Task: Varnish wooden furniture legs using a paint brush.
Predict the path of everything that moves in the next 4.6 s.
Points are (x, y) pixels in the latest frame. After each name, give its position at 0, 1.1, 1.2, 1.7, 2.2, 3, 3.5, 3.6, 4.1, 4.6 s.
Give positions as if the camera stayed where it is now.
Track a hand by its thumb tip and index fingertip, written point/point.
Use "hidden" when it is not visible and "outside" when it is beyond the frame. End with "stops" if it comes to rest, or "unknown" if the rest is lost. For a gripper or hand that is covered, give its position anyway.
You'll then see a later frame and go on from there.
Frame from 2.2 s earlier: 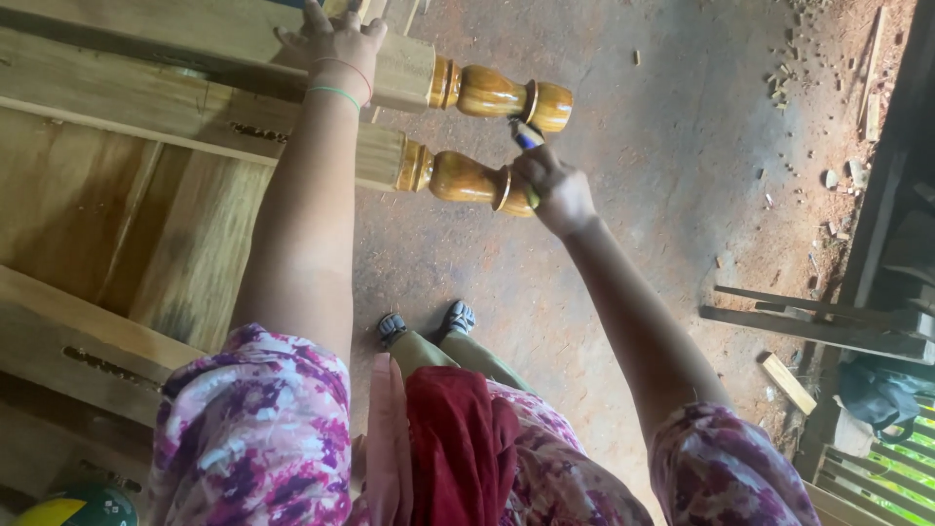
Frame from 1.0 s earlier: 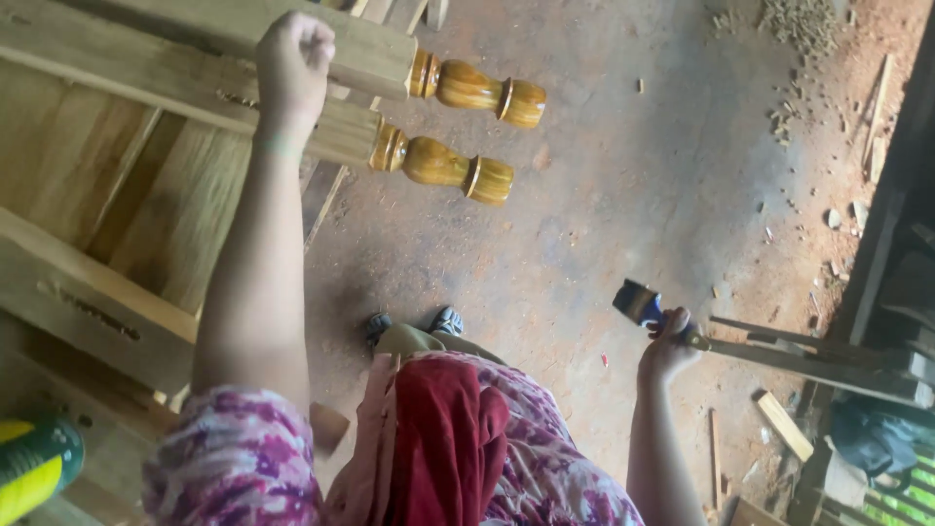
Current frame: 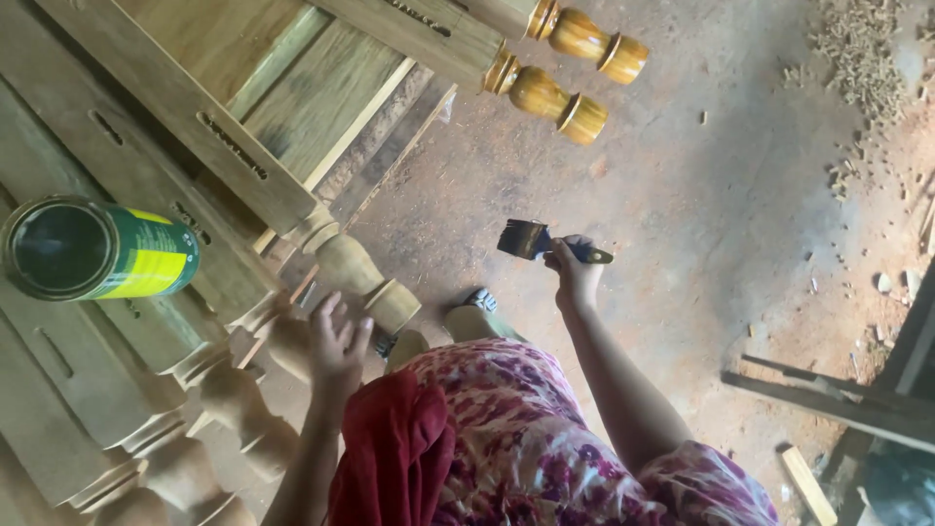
blue-handled paint brush: (549, 245) (631, 313) (637, 303) (481, 134) (27, 204) (16, 240) (5, 220) (5, 215) (79, 201) (116, 188)
turned wooden furniture leg: (213, 129) (215, 92) (223, 87) (174, 103) stops
left hand: (367, 317)/(337, 297) (384, 157)/(378, 171) (387, 156)/(384, 164) (331, 210)/(275, 209) (182, 258)/(50, 283) (174, 254)/(64, 268) (210, 344)/(124, 344) (219, 359)/(131, 361) (212, 395)/(152, 385) (228, 392)/(177, 387)
right hand: (558, 237)/(566, 242) (643, 306)/(650, 313) (649, 298)/(659, 302) (496, 127)/(510, 128) (18, 194)/(13, 176) (13, 260)/(1, 244) outside (5, 218)/outside (84, 172)/(94, 173) (150, 154)/(149, 158)

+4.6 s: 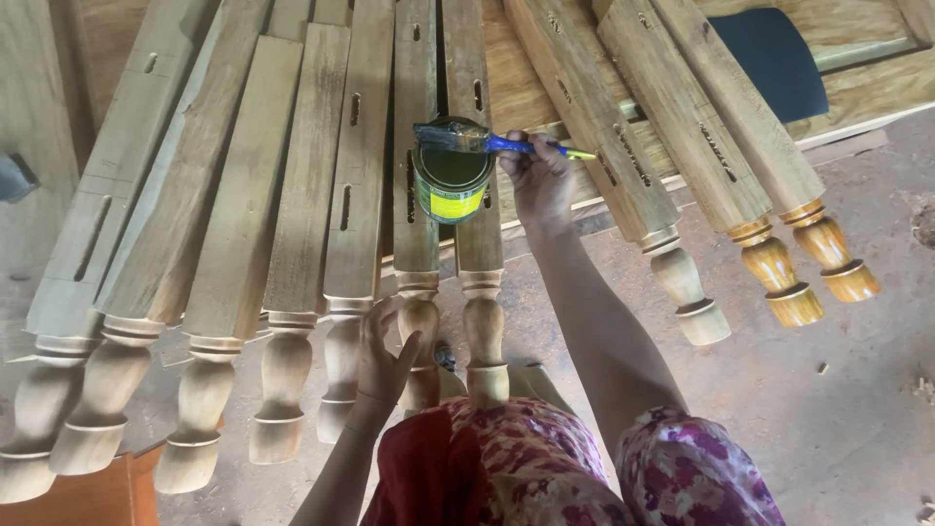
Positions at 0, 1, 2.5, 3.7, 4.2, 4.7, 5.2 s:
blue-handled paint brush: (497, 143) (586, 205) (706, 256) (673, 228) (707, 245) (681, 200) (708, 252)
left hand: (418, 331)/(388, 300) (463, 328)/(442, 300) (557, 200)/(581, 165) (556, 185)/(585, 160) stops
right hand: (542, 139)/(539, 141) (616, 212)/(611, 222) (709, 252)/(730, 261) (669, 232)/(691, 227) (700, 237)/(711, 237) (674, 191)/(689, 191) (708, 244)/(724, 245)

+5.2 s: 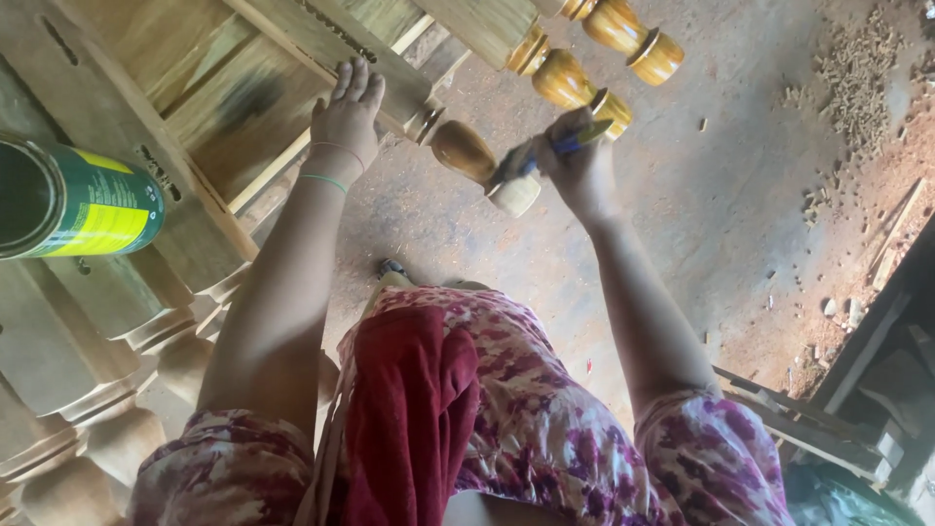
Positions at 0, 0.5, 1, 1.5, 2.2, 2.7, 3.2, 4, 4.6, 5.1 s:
blue-handled paint brush: (546, 152) (577, 181) (562, 125) (548, 138) (464, 152) (445, 180) (478, 140) (531, 118) (473, 187) (542, 116)
turned wooden furniture leg: (333, 35) (333, 35) (333, 35) (333, 35) (345, 44) (347, 48) (340, 49) (339, 46) (344, 46) (350, 36)
left hand: (356, 120)/(381, 72) (354, 118)/(382, 70) (356, 122)/(380, 71) (357, 120)/(380, 71) (360, 119)/(391, 85) (363, 120)/(392, 86) (366, 120)/(393, 87) (367, 119)/(395, 92) (371, 117)/(397, 92) (377, 115)/(400, 85)
right hand: (543, 140)/(559, 136) (579, 177)/(593, 168) (564, 101)/(575, 93) (547, 129)/(556, 122) (461, 153)/(477, 147) (447, 194)/(451, 188) (476, 147)/(488, 148) (541, 107)/(562, 107) (464, 189)/(477, 181) (561, 94)/(557, 106)

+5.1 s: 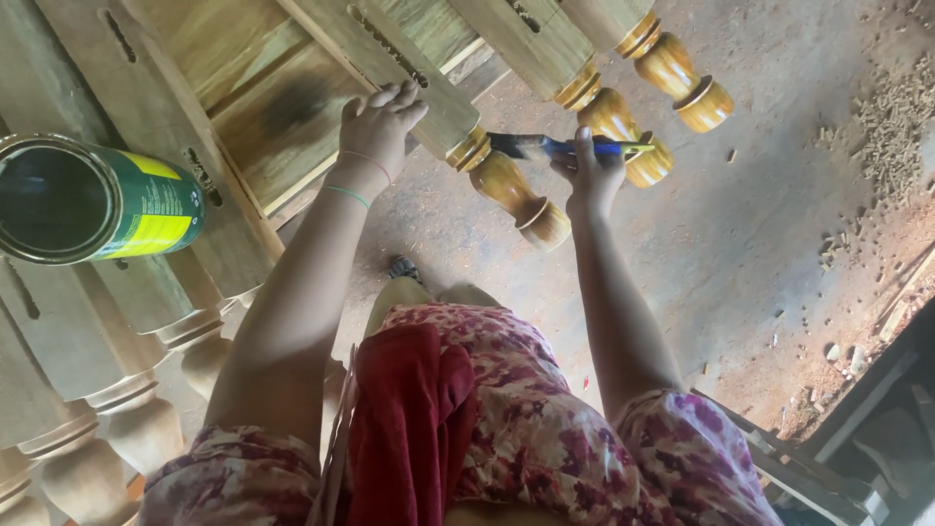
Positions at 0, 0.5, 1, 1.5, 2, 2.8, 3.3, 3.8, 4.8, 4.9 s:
blue-handled paint brush: (564, 148) (538, 156) (531, 144) (564, 133) (542, 161) (446, 250) (390, 263) (446, 239) (456, 214) (456, 217)
turned wooden furniture leg: (383, 51) (392, 45) (393, 49) (398, 47) (403, 51) (401, 83) (401, 83) (395, 86) (434, 47) (434, 46)
left hand: (402, 132)/(427, 104) (407, 125)/(424, 104) (395, 128)/(413, 97) (397, 129)/(413, 102) (405, 127)/(420, 92) (378, 224)/(375, 218) (397, 275)/(410, 274) (446, 251)/(448, 253) (455, 242)/(450, 231) (452, 241)/(445, 224)
right hand: (585, 128)/(580, 139) (563, 140)/(553, 153) (551, 135)/(545, 140) (584, 127)/(583, 128) (542, 159)/(552, 146) (444, 315)/(433, 296) (465, 306)/(466, 289) (494, 276)/(536, 240) (585, 214)/(589, 202) (584, 213)/(585, 204)

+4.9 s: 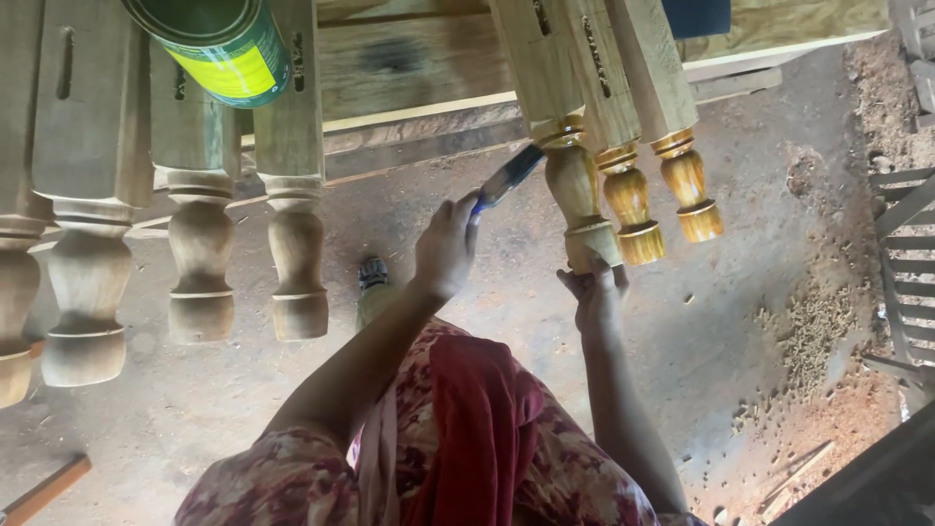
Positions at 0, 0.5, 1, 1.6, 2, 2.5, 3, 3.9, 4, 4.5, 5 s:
blue-handled paint brush: (489, 196) (481, 209) (496, 175) (483, 172) (509, 171) (502, 177) (460, 206) (505, 168) (477, 191) (507, 188) (473, 242)
turned wooden furniture leg: (538, 51) (541, 56) (537, 61) (523, 54) (522, 56) (519, 56) (529, 53) (542, 52) (535, 53) (540, 62) (551, 70)
left hand: (474, 216)/(476, 198) (472, 221)/(482, 206) (471, 184)/(498, 172) (460, 177)/(482, 174) (476, 174)/(504, 170) (473, 188)/(494, 177) (440, 225)/(448, 213) (475, 183)/(494, 172) (458, 204)/(474, 190) (473, 205)/(494, 194) (455, 250)/(481, 235)
right hand: (597, 251)/(597, 247) (603, 252)/(589, 253) (603, 251)/(590, 252) (575, 261)/(585, 257) (552, 267)/(582, 259) (550, 267)/(583, 259) (592, 247)/(573, 251) (603, 247)/(578, 256) (603, 248)/(579, 257) (594, 251)/(574, 254) (580, 255)/(567, 254)

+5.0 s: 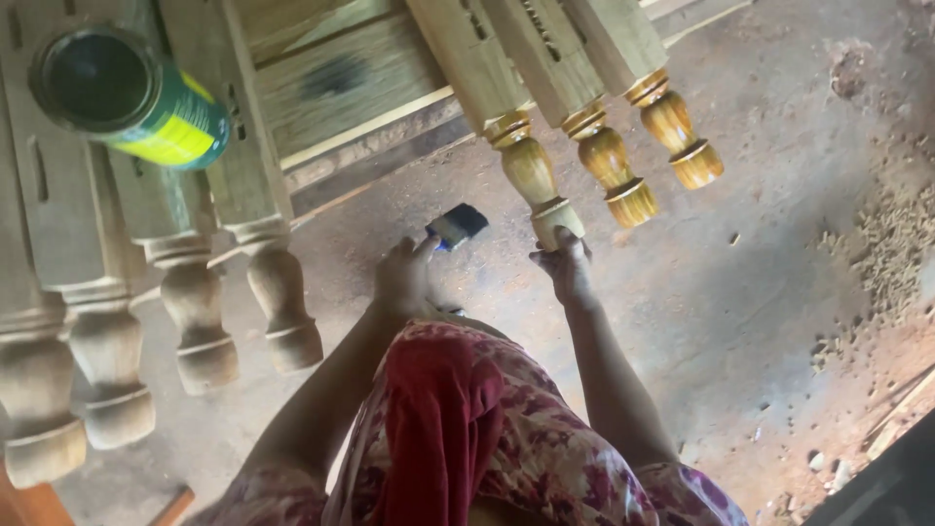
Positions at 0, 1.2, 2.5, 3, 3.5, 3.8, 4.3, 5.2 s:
blue-handled paint brush: (441, 238) (494, 159) (489, 184) (483, 218) (490, 183) (518, 177) (525, 135) (573, 172)
turned wooden furniture leg: (467, 47) (511, 23) (527, 7) (540, 13) (540, 13) (540, 13) (540, 13) (560, 13)
left hand: (426, 250)/(447, 229) (483, 182)/(491, 172) (459, 211)/(472, 173) (457, 229)/(485, 226) (498, 213)/(505, 192) (531, 183)/(532, 179) (523, 149)/(528, 138) (591, 180)/(589, 173)
right hand: (563, 224)/(554, 226) (565, 229)/(545, 222) (569, 226)/(549, 222) (568, 250)/(559, 248) (571, 268)/(565, 264) (576, 272)/(569, 268) (582, 259)/(571, 256) (589, 242)/(575, 240)

